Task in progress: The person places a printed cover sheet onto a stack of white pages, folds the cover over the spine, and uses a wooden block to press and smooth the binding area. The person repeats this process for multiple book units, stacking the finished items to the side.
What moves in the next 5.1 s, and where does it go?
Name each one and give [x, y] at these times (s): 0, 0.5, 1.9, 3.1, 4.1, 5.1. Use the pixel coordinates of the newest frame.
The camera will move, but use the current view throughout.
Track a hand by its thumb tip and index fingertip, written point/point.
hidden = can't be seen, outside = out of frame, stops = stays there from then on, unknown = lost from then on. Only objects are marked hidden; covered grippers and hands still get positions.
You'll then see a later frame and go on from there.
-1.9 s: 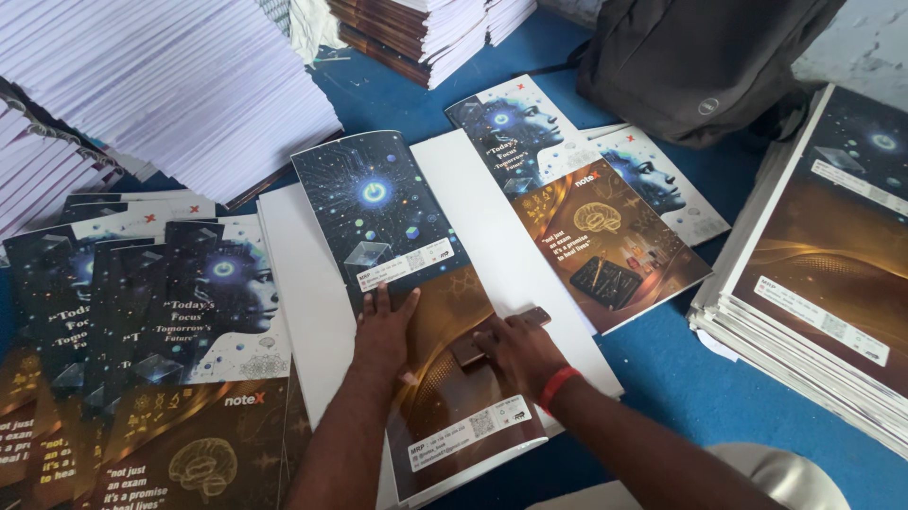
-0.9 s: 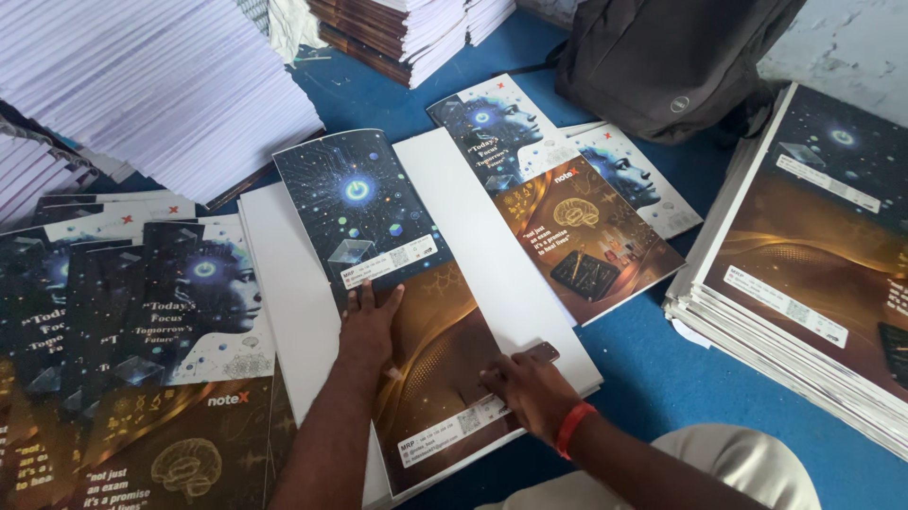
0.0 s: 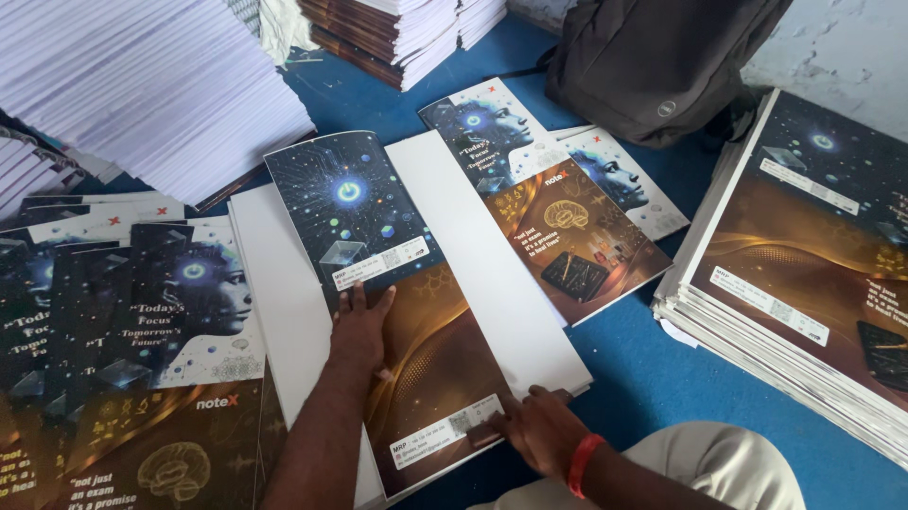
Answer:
brown wooden block: [516, 418] [489, 371] [445, 284] [424, 246] [415, 226] [406, 204]
left hand: [389, 378]/[392, 286] [391, 379]/[393, 286] [412, 411]/[385, 303] stops
right hand: [520, 438]/[499, 419] [507, 409]/[474, 372] [429, 338]/[433, 283] [416, 298]/[420, 282] [406, 266]/[404, 225] [398, 239]/[396, 204]

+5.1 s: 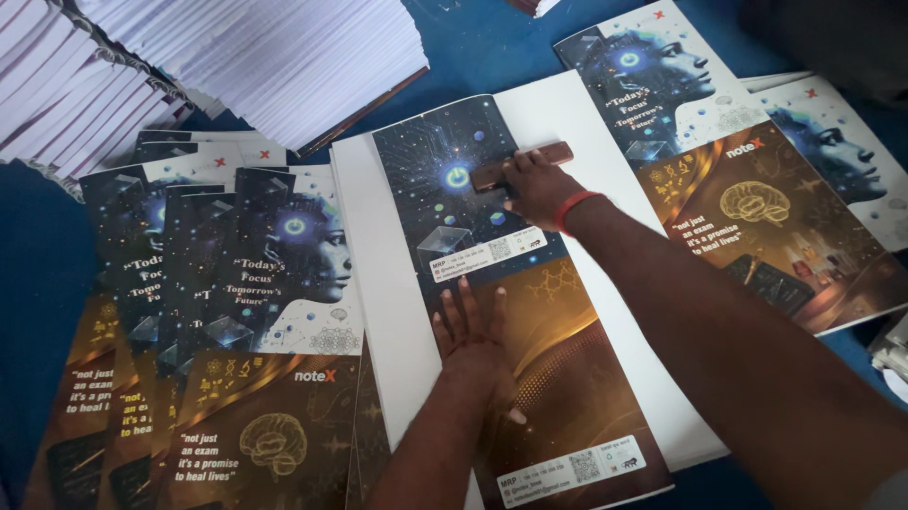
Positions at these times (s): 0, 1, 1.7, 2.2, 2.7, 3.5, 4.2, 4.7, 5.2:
brown wooden block: [521, 166] [517, 135] [507, 117] [549, 128] [598, 223] [800, 372] [803, 381] stops
notebook unit with blue and brown cover: [504, 288] [514, 285] [514, 288] [507, 278] [508, 299] [504, 297] [506, 296] [783, 78] [732, 159]
left hand: [521, 418]/[498, 287] [529, 418]/[502, 287] [527, 416]/[503, 289] [530, 411]/[499, 292] [521, 419]/[499, 298] [539, 444]/[523, 399] [556, 455]/[529, 407] [545, 440]/[518, 399] [542, 450]/[514, 406]
right hand: [507, 207]/[508, 164] [500, 177]/[502, 133] [489, 153]/[493, 110] [532, 153]/[527, 101] [601, 240]/[597, 206] [787, 399]/[785, 342] [607, 391]/[614, 373] outside/[903, 169] [682, 309]/[689, 277]

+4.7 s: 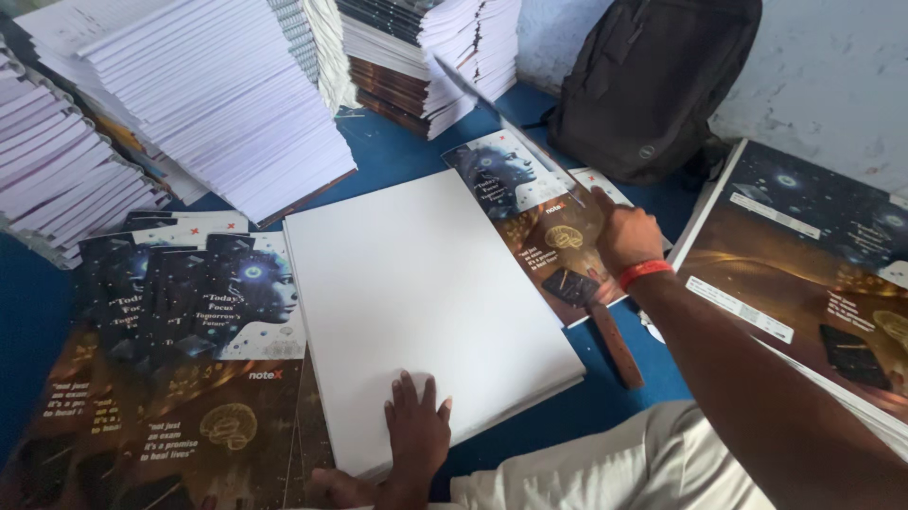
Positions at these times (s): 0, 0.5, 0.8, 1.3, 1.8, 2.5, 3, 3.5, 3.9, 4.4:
notebook unit with blue and brown cover: [546, 159] [550, 210] stops
notebook unit with blue and brown cover: [423, 312] [423, 312] [423, 312] [420, 305] [423, 303] [434, 297] [424, 302] [427, 285] [419, 293] [413, 294]
left hand: [448, 402]/[428, 377] [446, 409]/[425, 380] [447, 412]/[424, 375] [448, 420]/[423, 373] [452, 412]/[433, 373] [386, 350]/[362, 346] [375, 344]/[362, 344] [366, 341]/[365, 342] [363, 325]/[356, 320] [366, 317]/[356, 318]
right hand: [606, 224]/[594, 193] [541, 311]/[543, 290] [525, 328]/[539, 308] [524, 305]/[543, 285] [540, 281]/[551, 263] [557, 262]/[555, 241] [468, 271]/[470, 251] [416, 287]/[420, 223] [400, 291]/[404, 238] [393, 309]/[398, 256]

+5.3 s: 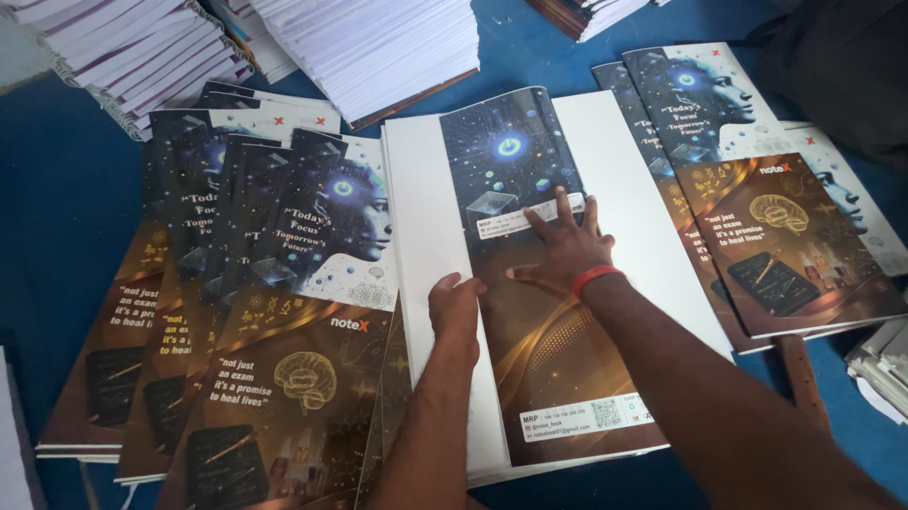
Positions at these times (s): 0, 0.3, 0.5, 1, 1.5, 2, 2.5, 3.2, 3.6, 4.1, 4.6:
brown wooden block: [803, 385] [803, 385] [803, 385] [803, 385] [803, 385] [803, 385] [803, 385] [795, 394] [744, 351] [598, 251] [575, 243]
left hand: [481, 285]/[458, 275] [498, 296]/[479, 270] [513, 313]/[498, 278] [536, 314]/[505, 265] [529, 299]/[507, 264] [522, 287]/[500, 257] [531, 291]/[506, 259] [533, 292]/[509, 259] [535, 293]/[515, 257] [538, 294]/[526, 258] [536, 297]/[524, 258]
right hand: [511, 281]/[528, 211] [510, 280]/[529, 210] [511, 278]/[530, 210] [513, 279]/[529, 210] [555, 289]/[558, 235] [577, 303]/[580, 252] [657, 340]/[659, 300] [774, 402]/[792, 372] [738, 342]/[737, 343] [598, 264]/[587, 248] [572, 261]/[562, 232]

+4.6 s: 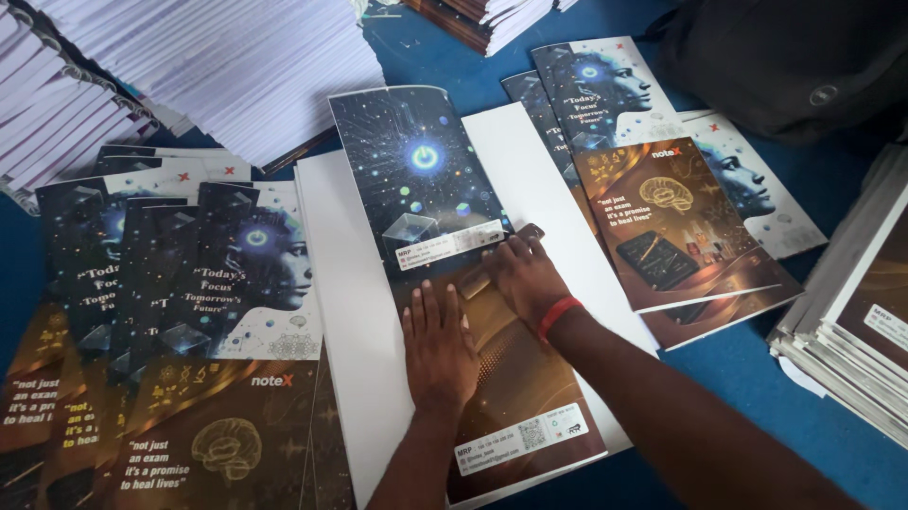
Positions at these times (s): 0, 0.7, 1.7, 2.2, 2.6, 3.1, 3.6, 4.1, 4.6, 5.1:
brown wooden block: [497, 262] [500, 268] [531, 315] [545, 331] [554, 346] [562, 380] [580, 422] [587, 451] [582, 436] [569, 401]
right hand: [500, 279]/[487, 251] [503, 275]/[491, 259] [539, 325]/[522, 297] [548, 347]/[534, 317] [552, 356]/[539, 329] [564, 387]/[550, 356] [577, 430]/[563, 401] [588, 461]/[577, 435] [594, 455]/[582, 435] [564, 429]/[559, 383]

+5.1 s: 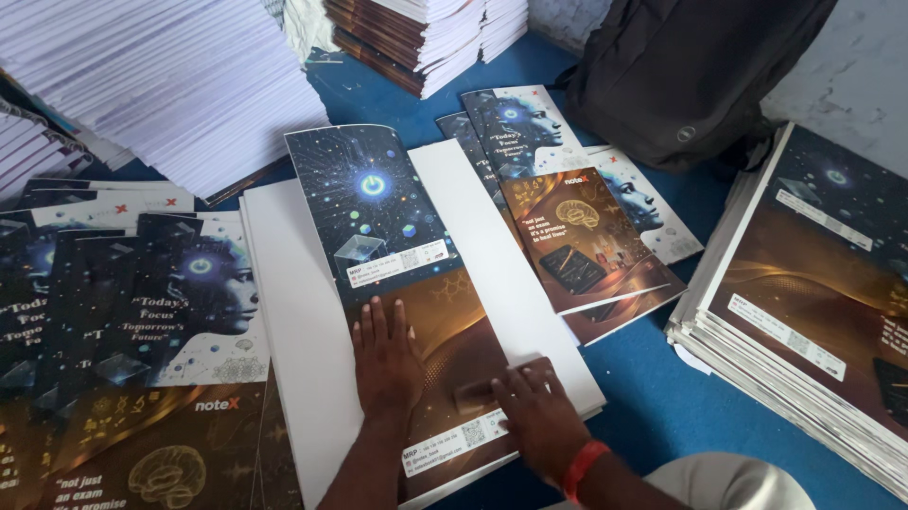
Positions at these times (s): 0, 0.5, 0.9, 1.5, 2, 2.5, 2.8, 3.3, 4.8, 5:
brown wooden block: [504, 387] [484, 359] [460, 299] [448, 265] [443, 244] [437, 227] [435, 215] [431, 206] [418, 172] [418, 166]
right hand: [504, 420]/[498, 378] [480, 416]/[470, 359] [451, 351]/[448, 299] [438, 314]/[436, 266] [430, 292]/[429, 244] [423, 271]/[424, 227] [419, 259]/[420, 217] [412, 246]/[416, 206] [404, 207]/[406, 170] [405, 202]/[405, 164]

